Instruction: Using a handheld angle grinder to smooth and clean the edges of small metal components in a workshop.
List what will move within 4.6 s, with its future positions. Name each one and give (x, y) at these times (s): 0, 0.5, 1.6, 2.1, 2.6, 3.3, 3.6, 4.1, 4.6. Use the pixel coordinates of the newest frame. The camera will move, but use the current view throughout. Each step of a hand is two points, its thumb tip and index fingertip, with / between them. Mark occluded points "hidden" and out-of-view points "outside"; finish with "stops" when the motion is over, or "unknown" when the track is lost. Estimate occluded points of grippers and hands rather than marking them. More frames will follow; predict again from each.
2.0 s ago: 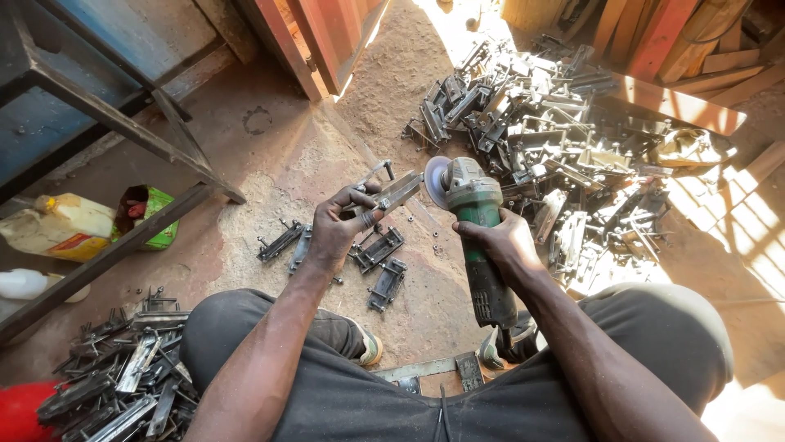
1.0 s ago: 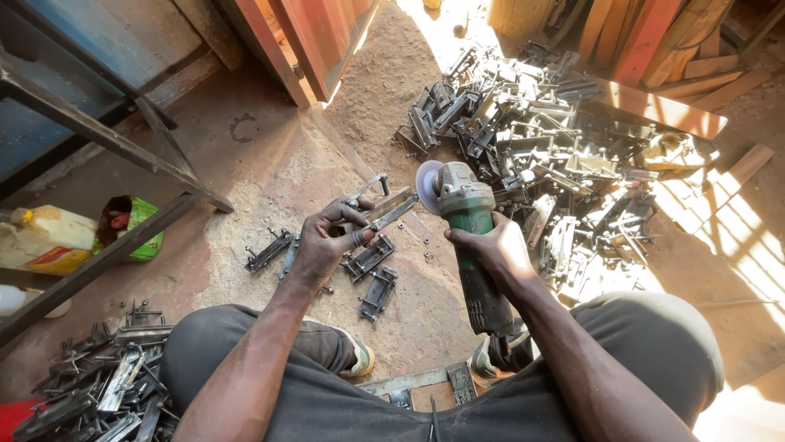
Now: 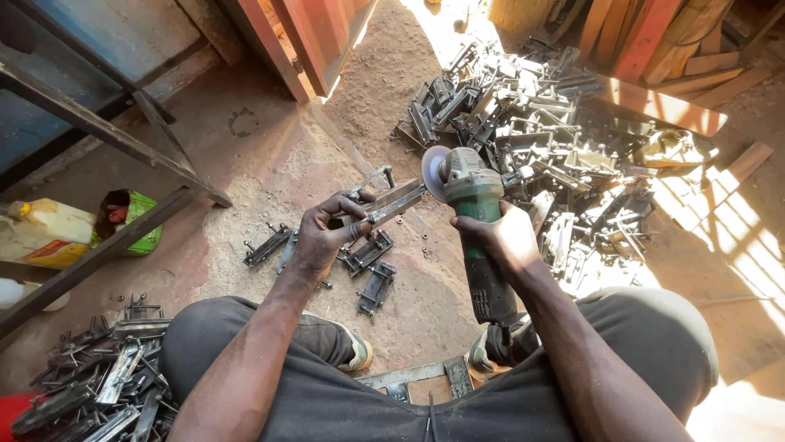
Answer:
green angle grinder: (478, 226) (473, 229) (476, 231) (472, 237) (471, 239) (464, 243) (459, 250) (450, 256) (450, 255)
metal bracket with bolts: (388, 204) (384, 205) (363, 223) (365, 226) (369, 237) (377, 239) (378, 235) (372, 228) (370, 226)
left hand: (373, 224)/(364, 218) (377, 225)/(367, 218) (382, 236)/(370, 211) (350, 252)/(372, 211) (363, 251)/(372, 226) (372, 256)/(371, 248) (365, 254)/(374, 243) (364, 246)/(374, 236) (369, 246)/(372, 235)
right hand: (439, 226)/(465, 219) (437, 230)/(463, 221) (442, 226)/(467, 220) (435, 231)/(459, 226) (434, 233)/(457, 227) (426, 240)/(449, 230) (426, 247)/(447, 238) (412, 259)/(435, 248) (412, 260)/(434, 247)

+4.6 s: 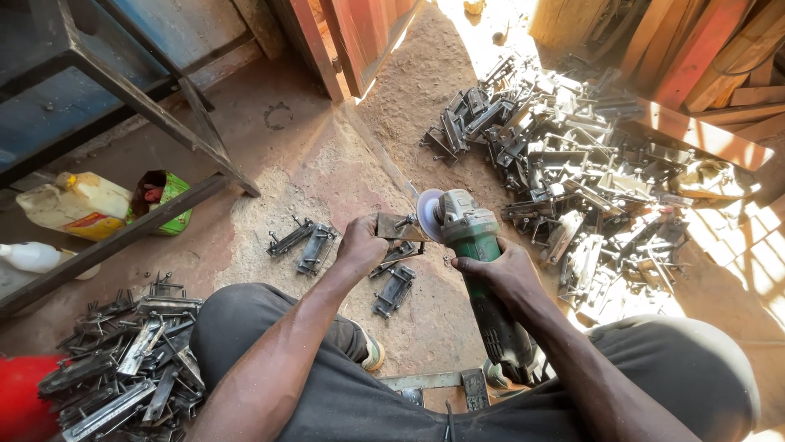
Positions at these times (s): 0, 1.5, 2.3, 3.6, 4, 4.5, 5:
left hand: (398, 248)/(402, 237) (396, 251)/(404, 238) (411, 248)/(411, 237) (412, 257)/(411, 240) (405, 253)/(406, 237) (408, 248)/(409, 235) (408, 241)/(409, 227)

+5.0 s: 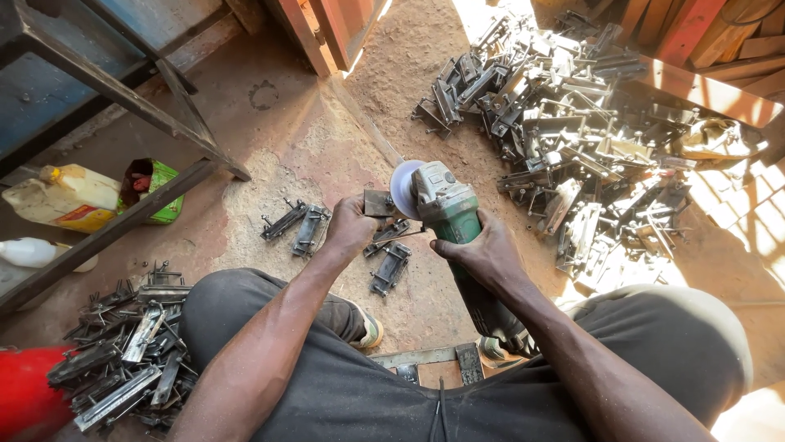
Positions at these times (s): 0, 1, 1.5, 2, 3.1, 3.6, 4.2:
green angle grinder: (460, 237) (463, 236) (467, 234) (465, 233) (478, 230) (473, 230) (481, 228)
right hand: (429, 241)/(451, 218) (431, 242)/(455, 220) (436, 241)/(459, 221) (435, 240)/(459, 222) (442, 231)/(469, 219) (441, 237)/(467, 219) (444, 228)/(471, 219)

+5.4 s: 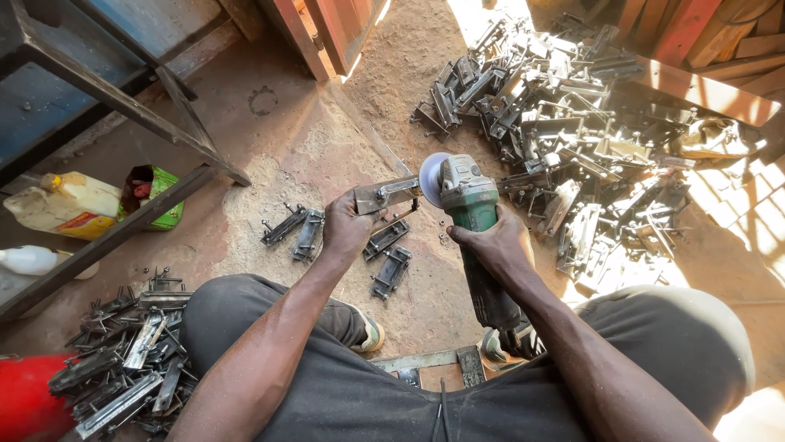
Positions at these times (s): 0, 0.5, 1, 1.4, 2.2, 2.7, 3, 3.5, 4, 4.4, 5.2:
green angle grinder: (477, 231) (475, 230) (478, 229) (476, 231) (477, 227) (478, 226) (479, 226) (476, 228) (471, 229) (476, 224) (498, 226)
metal bracket with bolts: (388, 195) (390, 197) (390, 196) (384, 188) (390, 195) (393, 196) (392, 198) (392, 199) (389, 202) (398, 199) (339, 177)
left hand: (387, 212)/(383, 197) (386, 213)/(381, 196) (386, 218)/(383, 203) (383, 207)/(382, 193) (377, 215)/(379, 206) (386, 216)/(385, 206) (387, 218)/(385, 205) (388, 220)/(387, 207) (391, 217)/(388, 203) (396, 214)/(394, 202) (385, 239)/(372, 219)
right hand: (439, 233)/(469, 221) (440, 233)/(466, 220) (438, 229)/(465, 218) (445, 234)/(471, 221) (445, 228)/(475, 218) (443, 232)/(474, 217) (443, 232)/(473, 215) (437, 233)/(469, 215) (435, 235)/(464, 218) (443, 227)/(471, 215) (463, 224)/(492, 219)

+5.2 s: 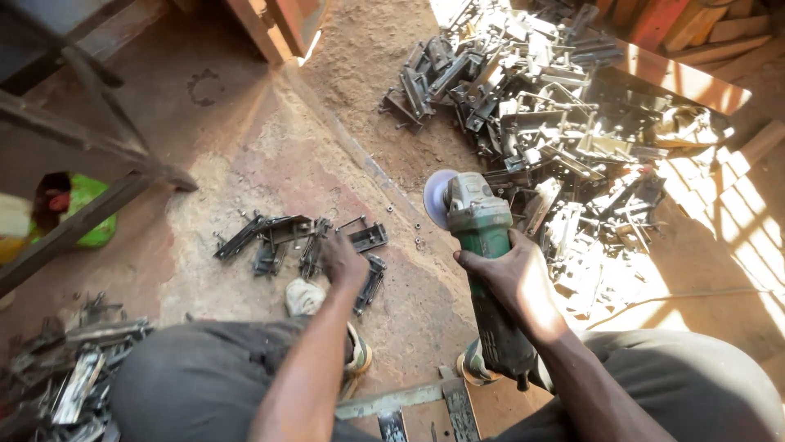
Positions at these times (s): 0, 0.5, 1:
green angle grinder: (487, 260) (500, 253) (511, 251)
metal bracket with bolts: (370, 282) (359, 278) (313, 216)
left hand: (356, 255)/(340, 233) (371, 282)/(359, 245) (359, 228)/(349, 199)
right hand: (447, 260)/(479, 249) (471, 250)/(492, 233) (485, 243)/(511, 235)

